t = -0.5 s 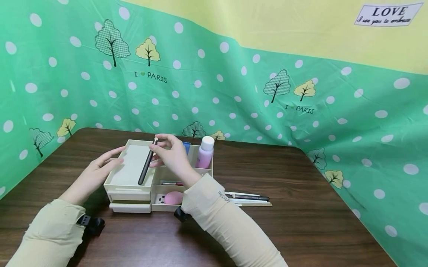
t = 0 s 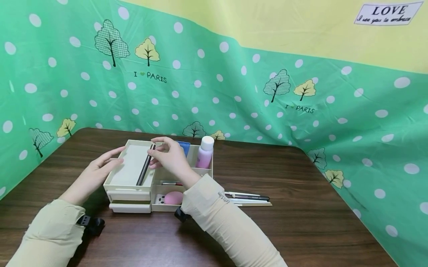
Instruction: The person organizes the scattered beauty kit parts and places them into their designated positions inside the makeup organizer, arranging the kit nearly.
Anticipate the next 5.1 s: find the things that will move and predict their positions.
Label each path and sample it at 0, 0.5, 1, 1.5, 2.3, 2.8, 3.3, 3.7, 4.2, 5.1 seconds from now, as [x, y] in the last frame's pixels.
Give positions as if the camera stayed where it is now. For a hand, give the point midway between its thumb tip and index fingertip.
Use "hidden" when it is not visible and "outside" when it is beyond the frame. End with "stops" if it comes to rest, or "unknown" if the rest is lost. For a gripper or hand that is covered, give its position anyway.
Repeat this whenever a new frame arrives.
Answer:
black makeup pencil: [146, 165] [146, 166] [138, 169] [145, 169] stops
right hand: [153, 146] [152, 148] [153, 151] [162, 154] [186, 164] [197, 169] [209, 164] [217, 163] [219, 164] [215, 168]

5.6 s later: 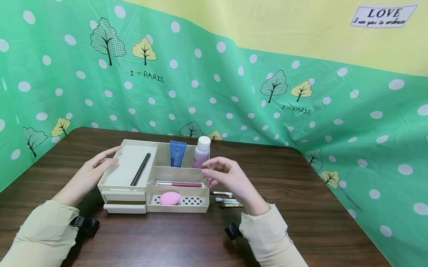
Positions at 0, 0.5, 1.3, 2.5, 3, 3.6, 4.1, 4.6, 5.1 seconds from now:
right hand: [209, 170] [207, 171] [210, 173] [217, 185] [223, 190] [229, 193] [232, 196] [231, 195] [231, 192]

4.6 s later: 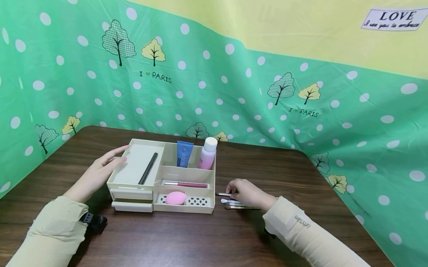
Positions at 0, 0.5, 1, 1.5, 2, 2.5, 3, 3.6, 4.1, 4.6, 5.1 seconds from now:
white makeup brush: [227, 195] [227, 193] [228, 188] [223, 180] [221, 176] [228, 177] [221, 175] [207, 172] [190, 169] [178, 162] [162, 157]
right hand: [237, 197] [237, 194] [238, 190] [235, 183] [226, 178] [230, 168] [225, 162] [211, 155] [194, 150] [180, 148] [165, 144]

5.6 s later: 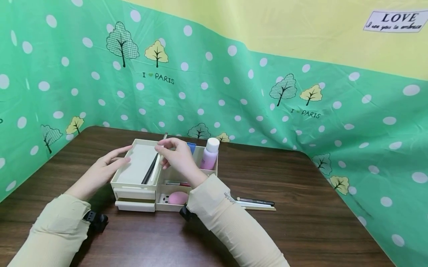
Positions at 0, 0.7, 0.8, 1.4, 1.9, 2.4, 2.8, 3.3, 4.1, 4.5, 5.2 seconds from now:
right hand: [161, 147] [159, 151] [159, 151] [161, 152] [171, 163] [180, 175] [189, 181] [199, 185] [218, 177] [228, 180] [235, 180]

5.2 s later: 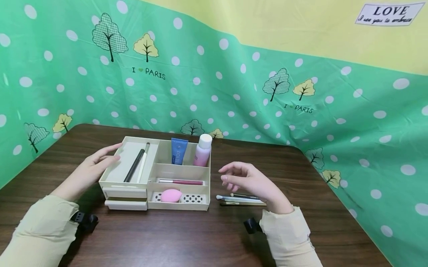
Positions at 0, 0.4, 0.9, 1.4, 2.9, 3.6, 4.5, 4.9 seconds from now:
right hand: [228, 177] [227, 180] [224, 183] [220, 186] [223, 191] [233, 189] [243, 197] [244, 197]

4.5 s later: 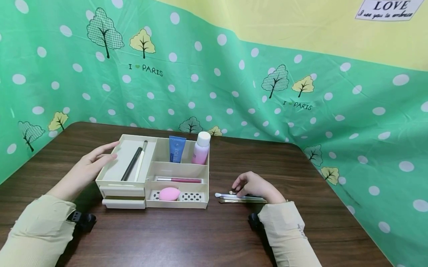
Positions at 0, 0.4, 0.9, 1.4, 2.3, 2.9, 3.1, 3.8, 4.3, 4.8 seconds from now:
black makeup pencil: [244, 194] [244, 194] [240, 193] [237, 191] [230, 178] [230, 170] [233, 173] [232, 170] [229, 168] [227, 167]
right hand: [242, 195] [243, 195] [243, 197] [241, 195] [233, 181] [228, 168] [229, 165] [232, 158] [234, 155] [236, 151]

